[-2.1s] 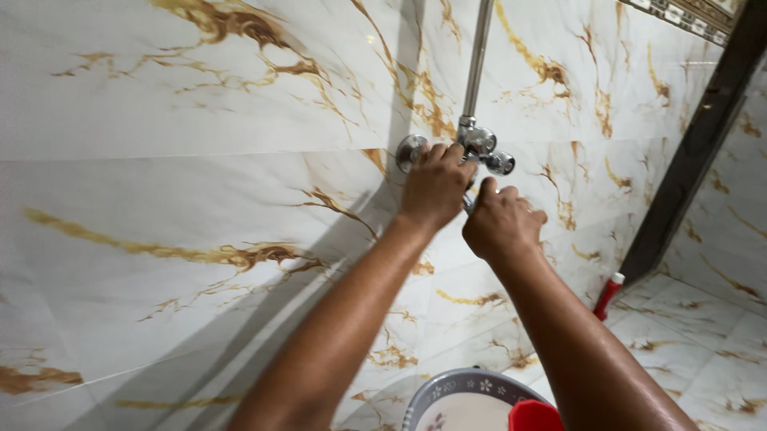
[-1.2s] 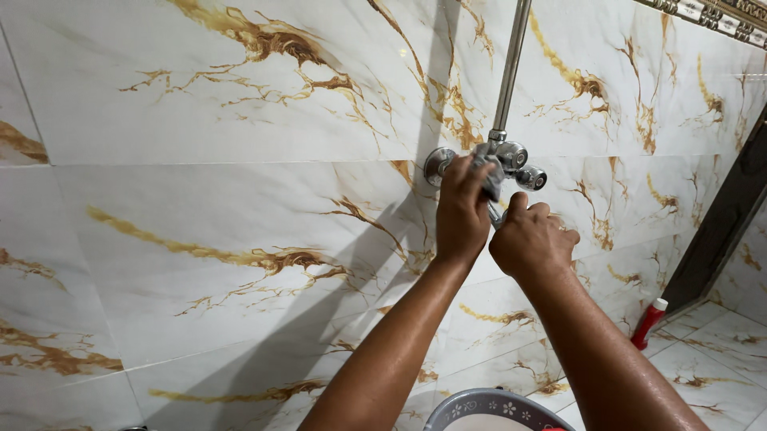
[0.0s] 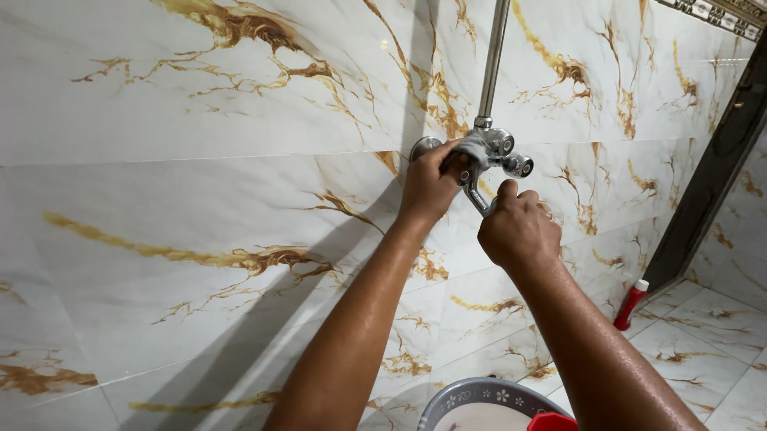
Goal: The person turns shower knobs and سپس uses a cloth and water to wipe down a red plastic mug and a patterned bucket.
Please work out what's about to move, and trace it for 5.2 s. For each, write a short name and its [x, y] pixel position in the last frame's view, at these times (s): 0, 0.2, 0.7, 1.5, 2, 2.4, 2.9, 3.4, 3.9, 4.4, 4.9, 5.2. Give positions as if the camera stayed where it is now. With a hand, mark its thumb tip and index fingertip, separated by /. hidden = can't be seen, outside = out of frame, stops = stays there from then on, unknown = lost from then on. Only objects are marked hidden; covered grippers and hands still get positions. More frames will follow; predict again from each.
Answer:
gray cleaning cloth: [470, 150] [460, 169] [480, 161] [469, 193] [479, 187] [478, 171] [468, 189] [469, 176] [470, 189] [469, 167] [456, 169] [458, 186]
left hand: [468, 156]/[466, 138] [453, 184]/[451, 156] [463, 172]/[470, 142] [452, 196]/[475, 179] [463, 182]/[484, 168] [455, 173]/[483, 153] [446, 195]/[472, 171] [448, 188]/[467, 160] [455, 189]/[472, 177] [451, 174]/[464, 150] [434, 179]/[451, 151] [429, 192]/[459, 175]
right hand: [501, 207]/[510, 195] [499, 208]/[509, 199] [501, 209]/[511, 195] [498, 213]/[508, 196] [499, 211]/[506, 194] [497, 216]/[506, 197] stops

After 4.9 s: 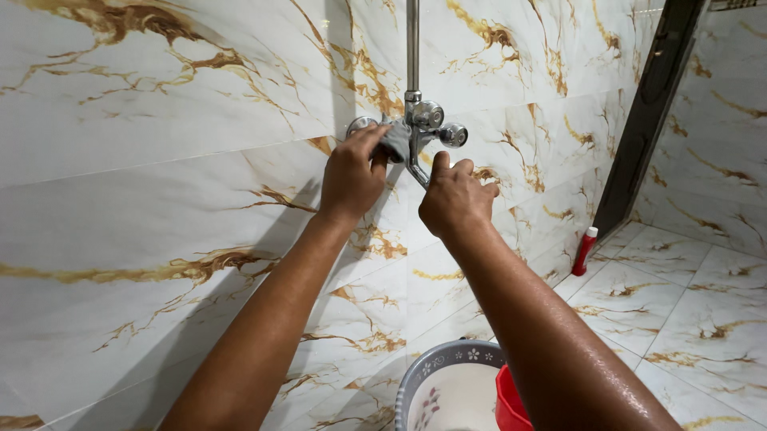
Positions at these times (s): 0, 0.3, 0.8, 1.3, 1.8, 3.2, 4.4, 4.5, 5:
gray cleaning cloth: [394, 142] [397, 159] [370, 145] [412, 149] [418, 160] [377, 170] [406, 112] [405, 110] hidden
left hand: [375, 156]/[387, 124] [371, 170]/[397, 148] [354, 151]/[364, 136] [399, 148]/[403, 138] [411, 148]/[424, 141] [374, 169]/[373, 161] [405, 120]/[395, 113] [401, 118]/[394, 111] [444, 118]/[435, 100]

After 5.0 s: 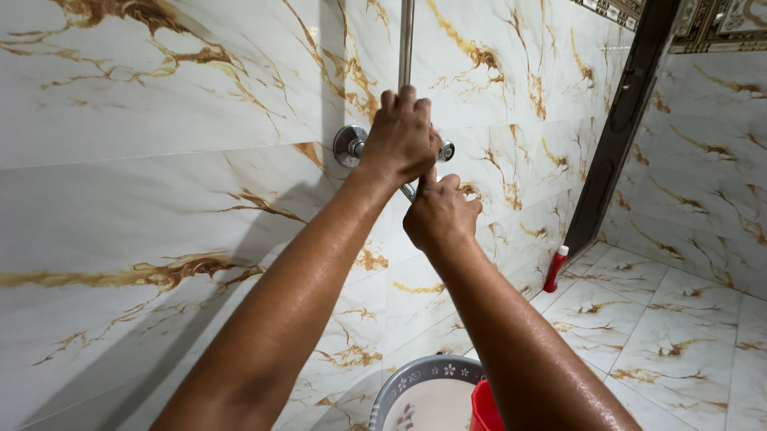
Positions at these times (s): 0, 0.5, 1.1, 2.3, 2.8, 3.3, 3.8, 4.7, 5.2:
gray cleaning cloth: hidden hidden [378, 166] [388, 246] [404, 284] [425, 423] [405, 419] outside [460, 424]
red plastic mug: [484, 407] [484, 407] [484, 407] [484, 407] [484, 407] [484, 407] [484, 407] [484, 407] [499, 417]
floral bucket with gray rim: [435, 399] [435, 399] [435, 399] [435, 399] [435, 399] [435, 399] outside outside outside
left hand: [429, 131]/[421, 112] [422, 154]/[430, 154] [394, 181]/[390, 157] [375, 158]/[389, 240] [399, 220]/[408, 264] [415, 398]/[422, 405] [399, 393]/[405, 385] [441, 424]/[444, 395] [462, 397]/[455, 395]
right hand: [425, 201]/[433, 171] [426, 196]/[436, 175] [429, 186]/[444, 161] [457, 167]/[453, 236] [501, 207]/[451, 254] [508, 390]/[465, 390] outside outside outside/[496, 405]

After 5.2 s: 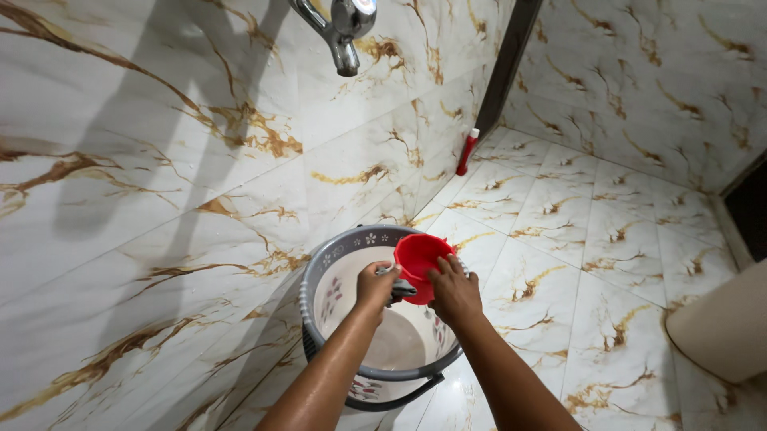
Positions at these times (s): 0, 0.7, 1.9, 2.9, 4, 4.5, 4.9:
gray cleaning cloth: [399, 286] [326, 167] [314, 98] hidden hidden hidden hidden
red plastic mug: [423, 266] [401, 226] [393, 314] [321, 242] [332, 242] [336, 259] [347, 276]
chrome spout knob: [355, 12] [355, 12] [308, 27] [320, 22] [331, 29] [344, 24] [356, 19]
left hand: [399, 266]/[394, 266] [327, 141]/[311, 132] [324, 43]/[312, 13] [337, 50]/[309, 32] [347, 51]/[320, 22] [355, 61]/[316, 31] [328, 48]/[345, 27]
right hand: [432, 301]/[427, 266] [420, 215]/[420, 217] [355, 334]/[376, 320] [345, 219]/[345, 212] [340, 212]/[338, 207] [349, 228]/[346, 223] [347, 238]/[343, 232]

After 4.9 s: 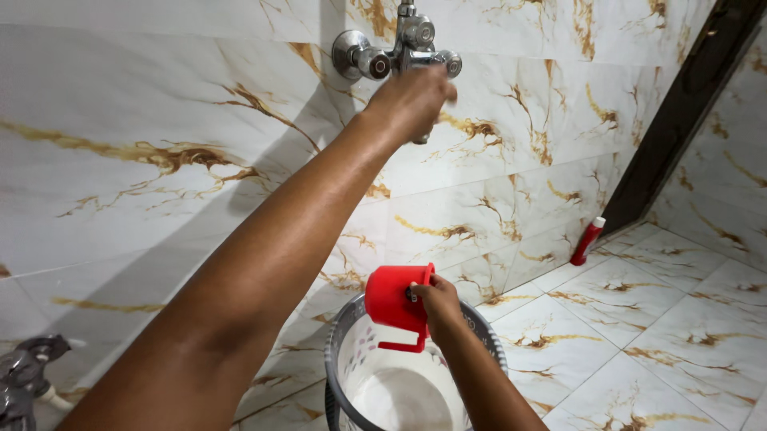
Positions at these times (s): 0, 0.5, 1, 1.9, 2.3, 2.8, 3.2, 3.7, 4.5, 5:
gray cleaning cloth: hidden hidden [103, 132] outside outside [181, 395] [222, 397] outside hidden hidden
red plastic mug: [399, 298] [389, 301] [351, 272] [202, 319] [209, 314] [346, 313] [381, 370] [389, 366] [406, 364] [409, 364]
cream hand sprayer with hose: hidden hidden outside outside outside [223, 356] [274, 366] [281, 413] [314, 419] [307, 398]
left hand: [435, 116]/[452, 101] [391, 111]/[425, 89] [113, 99]/[82, 72] outside outside [238, 347]/[232, 329] [282, 353]/[268, 337] [285, 395]/[275, 375] [297, 379]/[302, 364] [301, 361]/[305, 347]
right hand: [413, 283]/[411, 277] [402, 286]/[400, 279] [347, 274]/[366, 254] [211, 310]/[220, 279] [223, 305]/[231, 273] [352, 323]/[355, 302] [393, 364]/[393, 348] [400, 360]/[398, 343] [420, 406]/[390, 386] [427, 372]/[429, 357]

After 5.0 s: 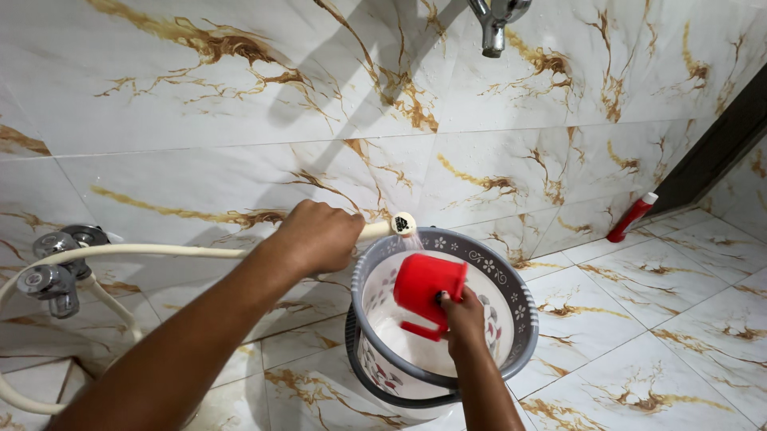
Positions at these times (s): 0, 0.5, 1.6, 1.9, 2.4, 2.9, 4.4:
gray cleaning cloth: hidden [288, 279] [264, 303] [248, 319] [318, 278] [403, 230] [503, 220]
red plastic mug: [429, 287] [425, 278] [435, 297] [438, 298] [431, 296] [460, 258] [505, 264]
cream hand sprayer with hose: [366, 231] [358, 245] [310, 293] [288, 307] [223, 352] stops
left hand: [345, 247]/[349, 240] [339, 262]/[339, 249] [298, 287]/[300, 285] [282, 301]/[281, 300] [298, 302]/[287, 298] [397, 209]/[394, 202] [499, 233]/[513, 222]
right hand: [445, 295]/[448, 285] [463, 297]/[446, 287] [460, 297]/[448, 301] [459, 299]/[448, 303] [444, 302]/[447, 295] [457, 285]/[460, 282] [506, 276]/[509, 261]

